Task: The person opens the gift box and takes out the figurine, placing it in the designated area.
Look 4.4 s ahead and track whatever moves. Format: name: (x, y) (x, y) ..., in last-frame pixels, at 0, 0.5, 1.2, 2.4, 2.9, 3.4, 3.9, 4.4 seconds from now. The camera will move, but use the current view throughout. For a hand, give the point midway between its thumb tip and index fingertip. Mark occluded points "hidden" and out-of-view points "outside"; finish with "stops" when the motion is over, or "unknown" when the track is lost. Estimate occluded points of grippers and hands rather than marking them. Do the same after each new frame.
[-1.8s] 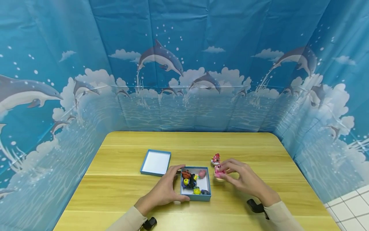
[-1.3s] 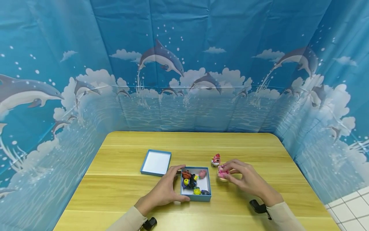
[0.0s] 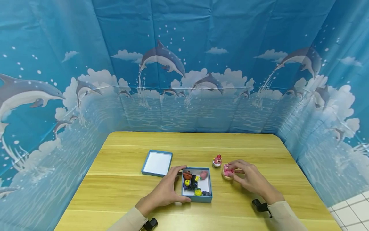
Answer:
pink bear figurine on round base: (228, 171) (229, 167) (229, 163) stops
right hand: (233, 173) (236, 170) (235, 164) (237, 163) (237, 159) (235, 157) (230, 157) (221, 161)

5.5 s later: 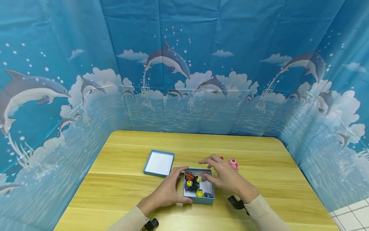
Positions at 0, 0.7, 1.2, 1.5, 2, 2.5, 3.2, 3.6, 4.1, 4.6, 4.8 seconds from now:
right hand: (206, 170) (202, 172) (200, 175) (198, 176) stops

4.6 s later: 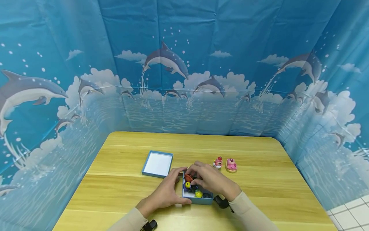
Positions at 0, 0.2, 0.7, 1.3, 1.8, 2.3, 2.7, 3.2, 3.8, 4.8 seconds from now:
reddish-brown deer figurine: (188, 178) (189, 178) (189, 178) (189, 177) (189, 177) (189, 177) (189, 177) (191, 176) (193, 174) (198, 172)

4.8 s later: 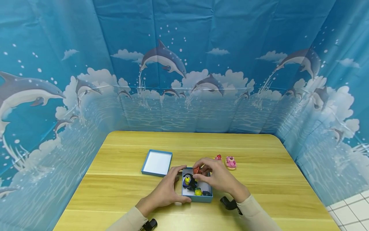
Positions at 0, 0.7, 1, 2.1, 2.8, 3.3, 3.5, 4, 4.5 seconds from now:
reddish-brown deer figurine: (197, 171) (200, 169) (202, 169) (209, 166) (213, 166) (216, 167) (217, 167) (222, 166) (228, 165)
right hand: (199, 173) (204, 171) (206, 171) (212, 169) (215, 167) (218, 168) (219, 168) (224, 167) (230, 165)

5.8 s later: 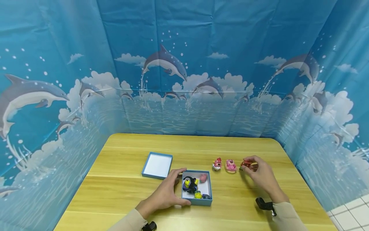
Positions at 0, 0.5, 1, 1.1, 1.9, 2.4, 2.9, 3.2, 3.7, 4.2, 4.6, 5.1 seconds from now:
right hand: (248, 164) (249, 165) (249, 165) (249, 165) (252, 163) (239, 164) (212, 174) (201, 180) (194, 182) stops

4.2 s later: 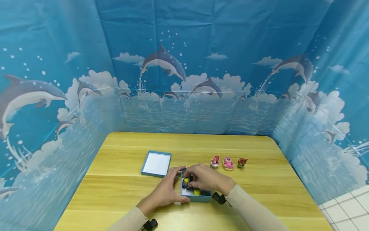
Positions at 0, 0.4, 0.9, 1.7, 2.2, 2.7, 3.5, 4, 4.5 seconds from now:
yellow-headed figurine in purple: (186, 182) (186, 182) (186, 182) (186, 182) (187, 181) (188, 181) (190, 176) (194, 174) (197, 173)
right hand: (191, 181) (190, 181) (190, 180) (192, 181) (192, 180) (193, 179) (196, 175) (199, 173) (203, 172)

